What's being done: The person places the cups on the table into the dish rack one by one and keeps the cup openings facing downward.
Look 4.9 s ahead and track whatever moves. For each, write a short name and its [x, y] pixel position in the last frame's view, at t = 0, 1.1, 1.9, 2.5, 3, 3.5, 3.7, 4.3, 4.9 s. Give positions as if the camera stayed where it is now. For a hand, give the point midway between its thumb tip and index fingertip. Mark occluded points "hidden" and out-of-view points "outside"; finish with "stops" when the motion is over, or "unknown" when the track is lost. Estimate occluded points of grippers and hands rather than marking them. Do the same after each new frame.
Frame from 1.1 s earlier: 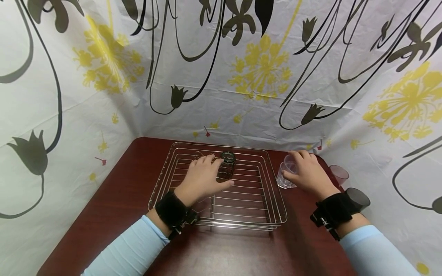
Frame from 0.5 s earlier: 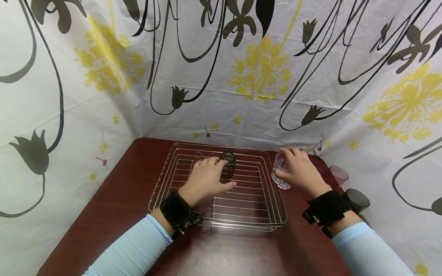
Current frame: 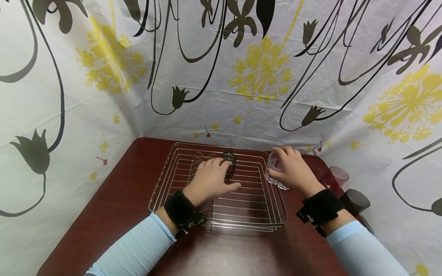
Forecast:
clear patterned cup: [274, 167] [262, 167] [251, 172] [249, 173] stops
left hand: [238, 174] [248, 177] [248, 179] [250, 178] [250, 179] [248, 183] [246, 182] [245, 180] [244, 176]
right hand: [273, 160] [260, 158] [249, 163] [248, 165] [250, 165] [251, 167] [252, 169] [254, 170] [256, 173]

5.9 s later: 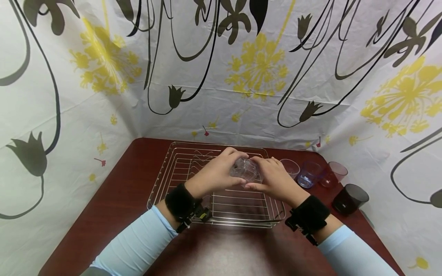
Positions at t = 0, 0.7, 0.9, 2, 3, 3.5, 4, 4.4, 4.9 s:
left hand: [249, 170] [254, 174] [253, 174] [258, 166] [262, 166] [261, 167] stops
right hand: [250, 173] [249, 179] [251, 179] [275, 166] [281, 169] stops

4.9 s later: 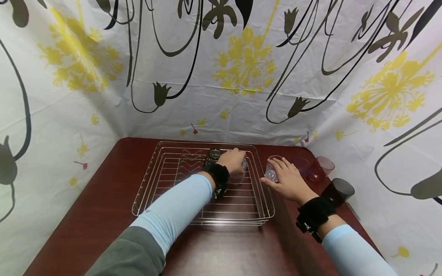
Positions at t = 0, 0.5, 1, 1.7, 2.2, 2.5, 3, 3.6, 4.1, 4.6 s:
left hand: [247, 165] [247, 164] [249, 162] [246, 164] [238, 167] [229, 172] [210, 173] [202, 180] [203, 183] [204, 186]

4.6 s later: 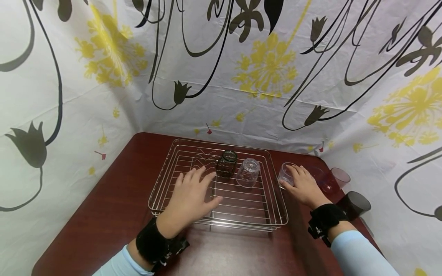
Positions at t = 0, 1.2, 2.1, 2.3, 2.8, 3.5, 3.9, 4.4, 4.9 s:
left hand: [221, 187] [221, 190] [221, 192] [222, 193] [222, 194] stops
right hand: [286, 174] [291, 173] [301, 175] [303, 175] stops

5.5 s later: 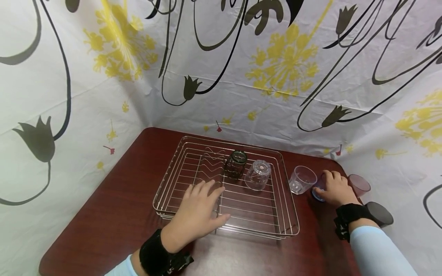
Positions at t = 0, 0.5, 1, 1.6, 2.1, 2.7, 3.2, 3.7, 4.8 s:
blue translucent cup: [323, 187] [323, 188] [325, 190] [332, 193] [337, 194] [333, 190] [324, 187] [314, 185] [283, 182]
left hand: [229, 203] [228, 204] [231, 202] [233, 200] [237, 196] [240, 192] [241, 191] stops
right hand: [322, 181] [323, 182] [325, 183] [332, 185] [336, 186] [332, 182] [323, 178] [313, 177] [282, 174]

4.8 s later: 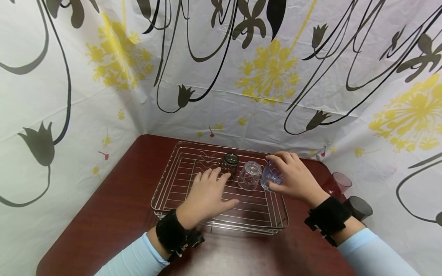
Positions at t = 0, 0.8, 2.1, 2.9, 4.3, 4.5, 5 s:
blue translucent cup: [272, 176] [256, 181] [238, 189] stops
right hand: [271, 171] [252, 178] [236, 185] [241, 188] stops

